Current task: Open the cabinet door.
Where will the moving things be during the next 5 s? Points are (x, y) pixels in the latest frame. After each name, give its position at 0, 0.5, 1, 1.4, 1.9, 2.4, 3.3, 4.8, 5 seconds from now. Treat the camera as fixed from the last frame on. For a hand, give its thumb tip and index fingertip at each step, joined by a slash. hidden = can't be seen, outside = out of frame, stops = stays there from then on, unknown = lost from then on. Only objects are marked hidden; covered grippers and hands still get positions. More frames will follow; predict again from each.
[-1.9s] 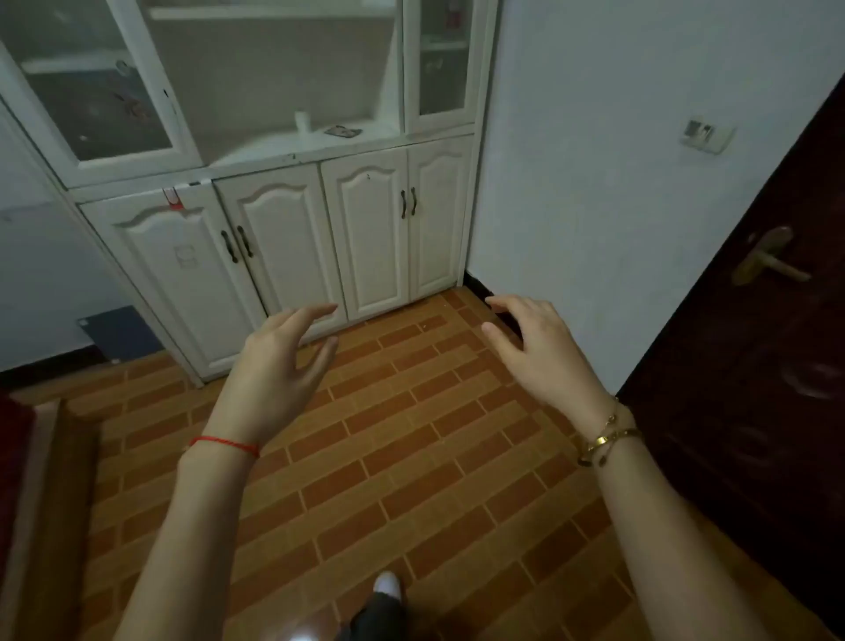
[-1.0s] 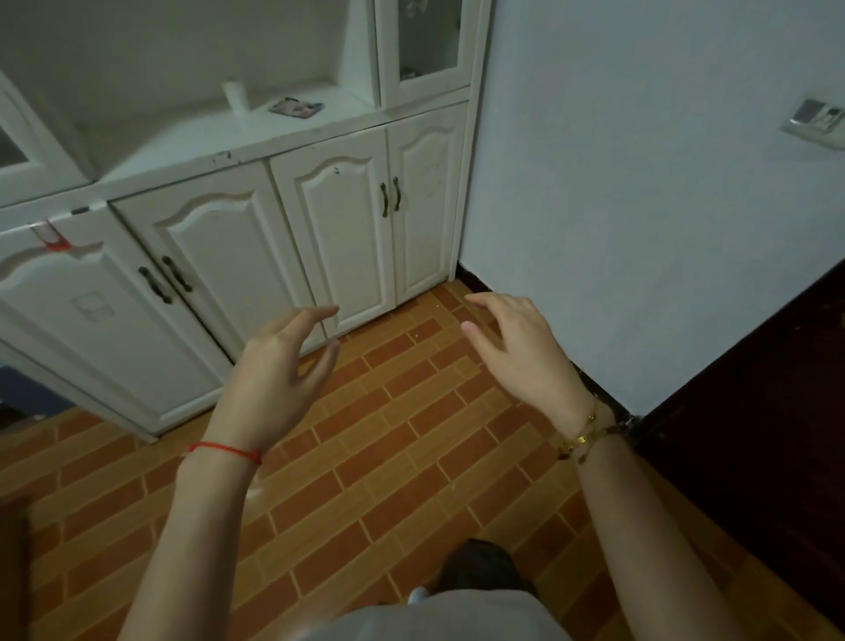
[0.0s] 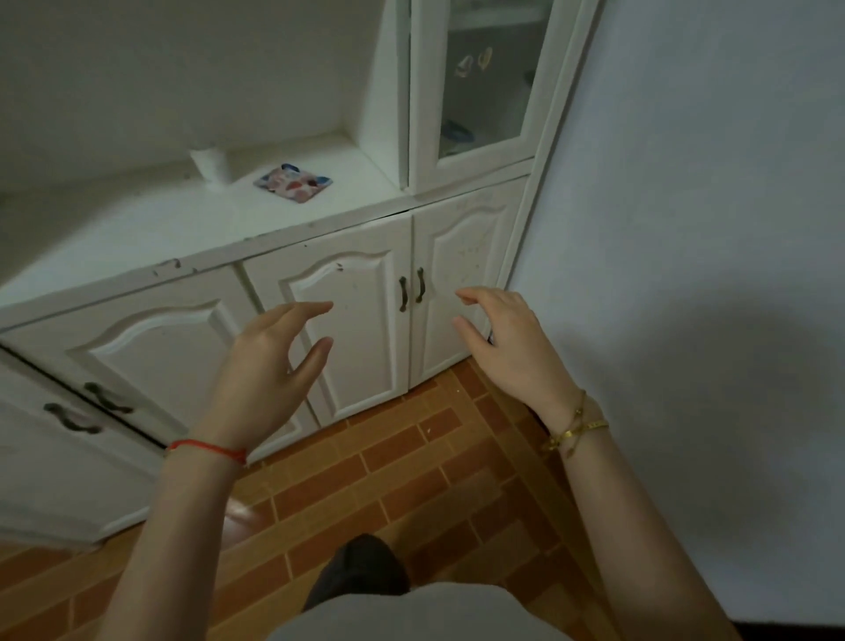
white-framed glass cabinet door with stickers: (490, 77) (490, 77) (490, 77) (490, 77) (490, 77) outside outside outside outside
left hand: (328, 343)/(328, 309) (342, 219)/(345, 196) (348, 153)/(349, 129) (376, 23)/outside outside outside outside (771, 12)/outside (774, 23)/outside
right hand: (457, 315)/(457, 292) (425, 214)/(427, 201) (415, 149)/(419, 134) outside outside outside outside outside outside

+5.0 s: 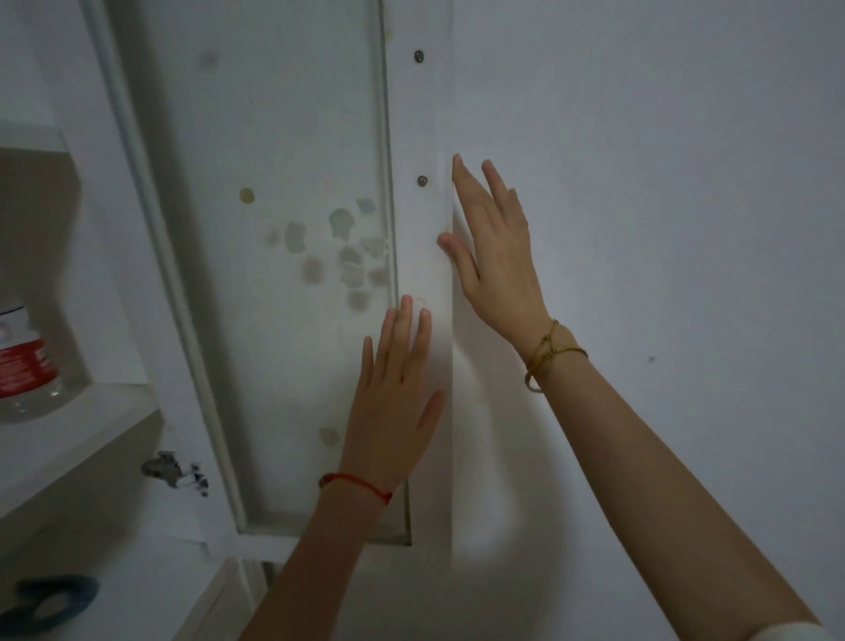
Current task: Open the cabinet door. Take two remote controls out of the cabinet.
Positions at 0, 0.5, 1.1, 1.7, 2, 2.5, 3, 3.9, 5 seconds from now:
white-framed glass cabinet door with stickers: (284, 218) (300, 229) (209, 296) (209, 296) (209, 296) (209, 296) (209, 296) (209, 296) hidden
white air conditioner remote with screen: outside outside outside outside outside outside outside (138, 639) hidden
left hand: (438, 382)/(419, 312) (434, 380)/(420, 316) (209, 440)/(147, 380) outside outside outside outside outside unknown
right hand: (450, 227)/(464, 167) (451, 227)/(469, 171) (249, 329)/(240, 276) outside outside outside outside (164, 634)/(124, 612) unknown

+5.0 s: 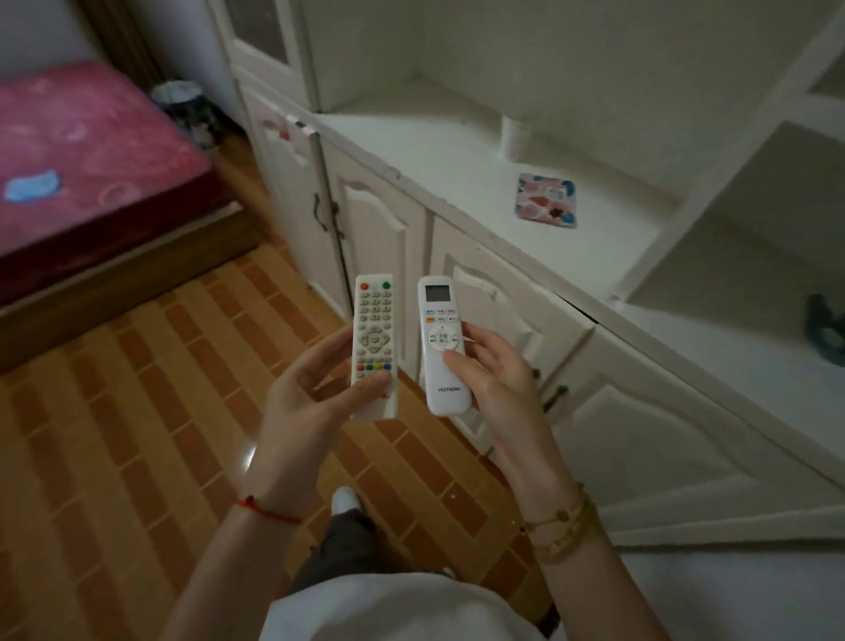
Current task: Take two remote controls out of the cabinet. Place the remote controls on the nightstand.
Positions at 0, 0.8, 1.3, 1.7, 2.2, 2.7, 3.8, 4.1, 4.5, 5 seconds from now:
TV remote with colored buttons: (374, 345) outside outside outside outside outside outside outside outside outside
white air conditioner remote with screen: (442, 345) (31, 259) outside outside outside outside outside outside outside outside
left hand: (389, 385)/(369, 328) outside outside outside outside outside outside outside outside outside
right hand: (447, 353)/(452, 323) (26, 262)/(35, 239) outside outside outside outside outside outside outside outside

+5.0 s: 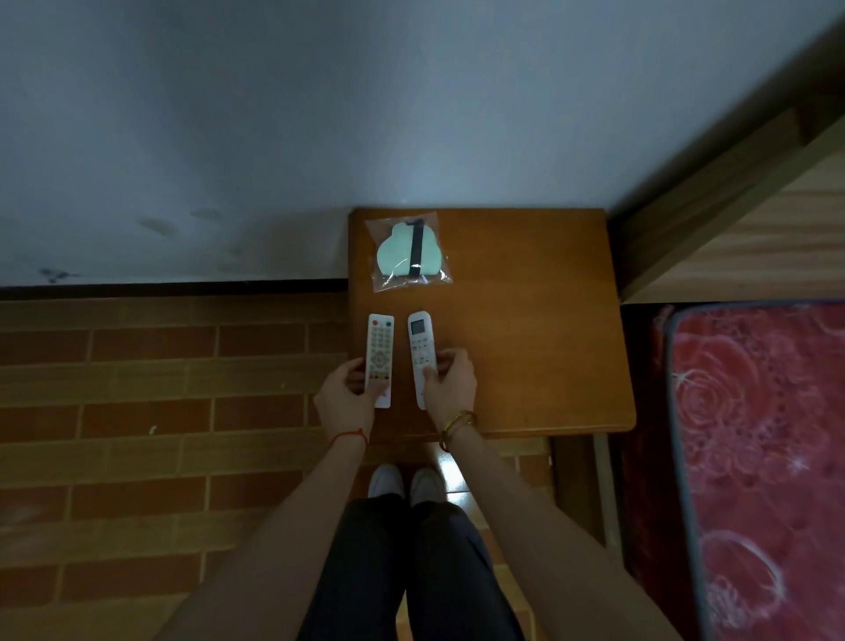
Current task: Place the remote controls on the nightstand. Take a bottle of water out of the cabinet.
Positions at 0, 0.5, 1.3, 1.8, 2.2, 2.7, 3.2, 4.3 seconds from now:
left hand: (386, 383)/(366, 363) (387, 382)/(369, 362) (341, 368)/(322, 313) outside unknown
right hand: (430, 371)/(440, 358) (430, 367)/(439, 364) (471, 345)/(490, 301) (545, 514)/(566, 330) unknown

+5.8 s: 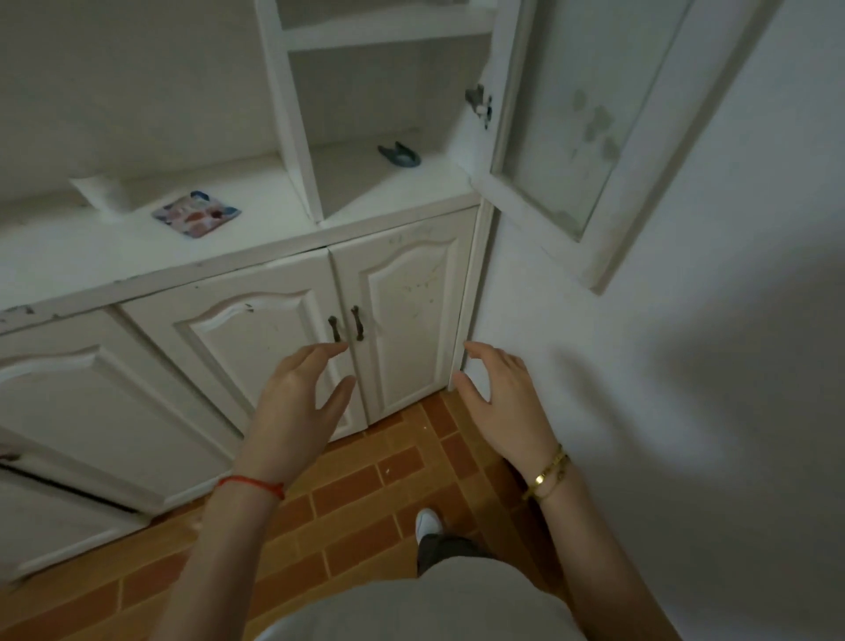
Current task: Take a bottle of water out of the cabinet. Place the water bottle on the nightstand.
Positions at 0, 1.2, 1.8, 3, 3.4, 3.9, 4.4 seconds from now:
water bottle with red cap and label: hidden outside outside outside outside (285, 6) (95, 109)
left hand: (351, 380)/(346, 346) outside outside (394, 16)/outside (373, 49)/outside (322, 106)/(314, 108) (189, 215)/(193, 220)
right hand: (458, 372)/(463, 341) outside outside outside outside (298, 29)/(290, 18) (129, 139)/(105, 116)

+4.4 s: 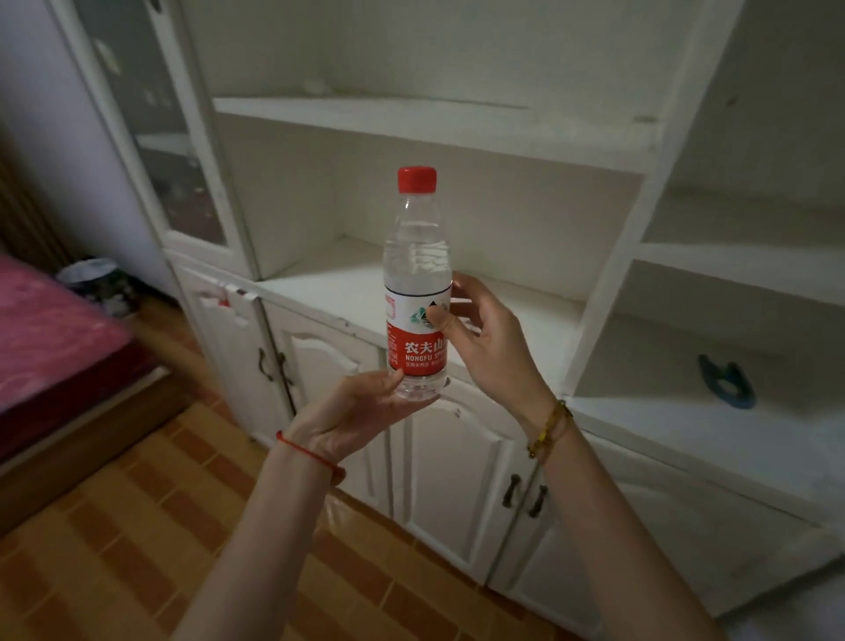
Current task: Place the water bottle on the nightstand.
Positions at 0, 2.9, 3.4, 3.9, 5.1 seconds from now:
water bottle with red cap and label: (417, 284) outside hidden hidden hidden
right hand: (429, 305)/(434, 277) outside unknown

